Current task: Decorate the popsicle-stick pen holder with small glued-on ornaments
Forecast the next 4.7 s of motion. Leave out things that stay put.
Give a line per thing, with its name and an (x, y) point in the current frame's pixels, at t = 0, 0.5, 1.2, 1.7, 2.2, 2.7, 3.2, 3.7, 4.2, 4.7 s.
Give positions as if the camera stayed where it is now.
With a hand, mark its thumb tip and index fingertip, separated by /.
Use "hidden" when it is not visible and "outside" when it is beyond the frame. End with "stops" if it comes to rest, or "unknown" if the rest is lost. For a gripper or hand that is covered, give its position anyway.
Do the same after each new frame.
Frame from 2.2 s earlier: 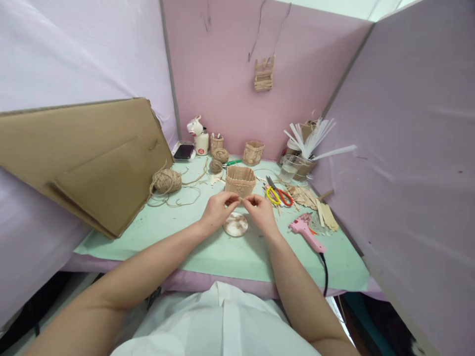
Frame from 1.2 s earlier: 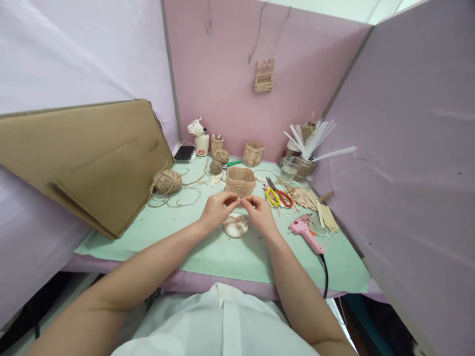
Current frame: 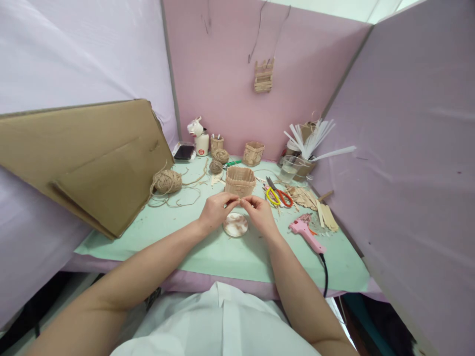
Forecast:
pink hot glue gun: (303, 229) (303, 229) (303, 229) (303, 229) (303, 229) (303, 229) (303, 230) (301, 227) (274, 210) (260, 215)
small cream ornament: (240, 200) (240, 200) (239, 197) (238, 198) (239, 198) (233, 194) (222, 184) (220, 183) (222, 187) (224, 193)
left hand: (238, 201)/(240, 201) (239, 201)/(239, 201) (239, 198)/(238, 194) (238, 200)/(239, 195) (238, 200)/(241, 195) (234, 194)/(236, 192) (224, 184)/(225, 182) (221, 184)/(221, 183) (223, 187)/(223, 186) (224, 193)/(225, 191)
right hand: (242, 200)/(239, 203) (241, 200)/(239, 203) (242, 199)/(240, 200) (240, 200)/(238, 201) (240, 199)/(240, 204) (251, 205)/(248, 207) (305, 240)/(313, 238) (299, 231)/(308, 234) (276, 218)/(265, 217) (265, 224)/(253, 224)

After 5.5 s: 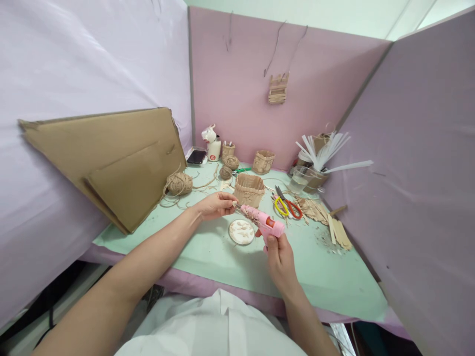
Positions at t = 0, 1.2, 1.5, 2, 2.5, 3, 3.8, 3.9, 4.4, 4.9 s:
pink hot glue gun: (265, 223) (265, 223) (265, 223) (265, 223) (277, 229) (292, 241) (288, 243) stops
small cream ornament: (235, 203) (235, 203) (235, 204) (235, 203) (234, 198) (229, 187) (231, 189) (231, 188) (232, 180) (235, 182)
left hand: (235, 204)/(236, 203) (235, 204)/(237, 203) (235, 204)/(237, 202) (235, 204)/(236, 203) (235, 198)/(235, 197) (232, 190)/(230, 188) (234, 192)/(232, 189) (233, 190)/(231, 188) (232, 184)/(232, 182) (235, 182)/(235, 181)
right hand: (269, 234)/(259, 234) (269, 233)/(260, 235) (269, 234)/(260, 235) (269, 233)/(260, 234) (280, 238)/(268, 236) (292, 245)/(297, 243) (252, 191)/(252, 191) (252, 187)/(252, 190) (251, 181)/(252, 185) (251, 181)/(252, 184)

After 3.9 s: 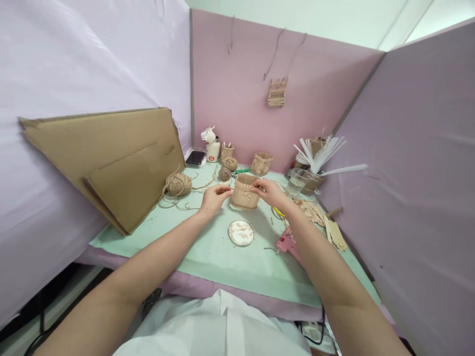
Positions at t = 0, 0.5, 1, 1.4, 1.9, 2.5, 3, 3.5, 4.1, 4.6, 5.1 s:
left hand: (234, 192)/(231, 189) (232, 185)/(233, 183) (235, 184)/(235, 183) (234, 184)/(235, 183) (235, 183)/(234, 184) (235, 184)/(232, 185) (232, 178)/(231, 184) (240, 195)/(235, 178) (242, 199)/(229, 173) stops
right hand: (252, 189)/(252, 192) (252, 183)/(252, 186) (252, 183)/(251, 186) (251, 183)/(251, 186) (250, 183)/(250, 186) (250, 183)/(250, 186) (253, 181)/(253, 185) (254, 181)/(253, 183) (244, 185)/(245, 177) (245, 187)/(245, 180) (246, 181)/(249, 173)

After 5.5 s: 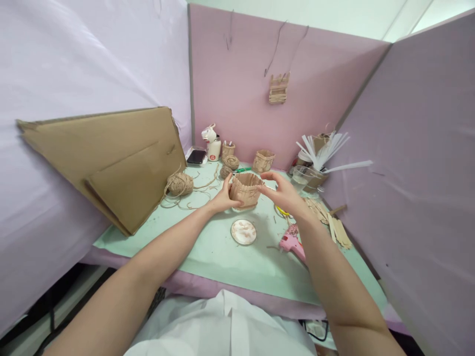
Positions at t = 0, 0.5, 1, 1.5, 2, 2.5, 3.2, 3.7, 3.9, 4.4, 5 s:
left hand: (243, 204)/(230, 173) (232, 191)/(226, 175) (244, 208)/(243, 213) (245, 211)/(246, 214) (252, 217)/(250, 222) (256, 221)/(256, 221) (255, 233)/(253, 237) (254, 212)/(254, 215) (256, 214)/(255, 216) (257, 215)/(255, 218) (257, 211)/(255, 215)
right hand: (259, 186)/(260, 178) (269, 213)/(267, 212) (251, 226)/(247, 230) (255, 218)/(250, 221) (255, 216)/(250, 219) (263, 212)/(261, 215) (268, 209)/(266, 211) (261, 213)/(260, 216) stops

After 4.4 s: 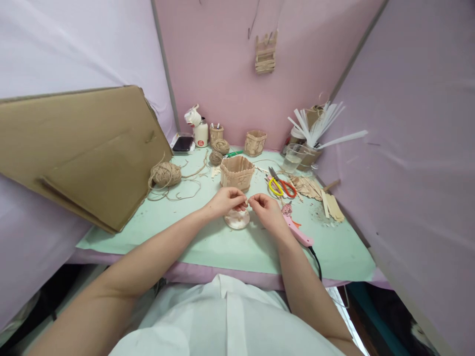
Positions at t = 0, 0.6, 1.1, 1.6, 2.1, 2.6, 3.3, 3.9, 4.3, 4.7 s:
pink hot glue gun: (293, 227) (293, 227) (293, 227) (286, 222) (290, 211) (274, 204) (269, 204) stops
small cream ornament: (247, 201) (247, 200) (242, 196) stops
left hand: (248, 199)/(247, 202) (248, 195)/(246, 199) (244, 194)/(243, 198) (243, 197)/(241, 198) (242, 195)/(239, 195) (242, 191)/(239, 193) (244, 193)/(239, 195) stops
right hand: (250, 200)/(249, 205) (250, 197)/(250, 202) (262, 215)/(259, 220) (289, 222)/(293, 216) (292, 215)/(294, 215) (278, 205)/(265, 210) (279, 205)/(264, 216) stops

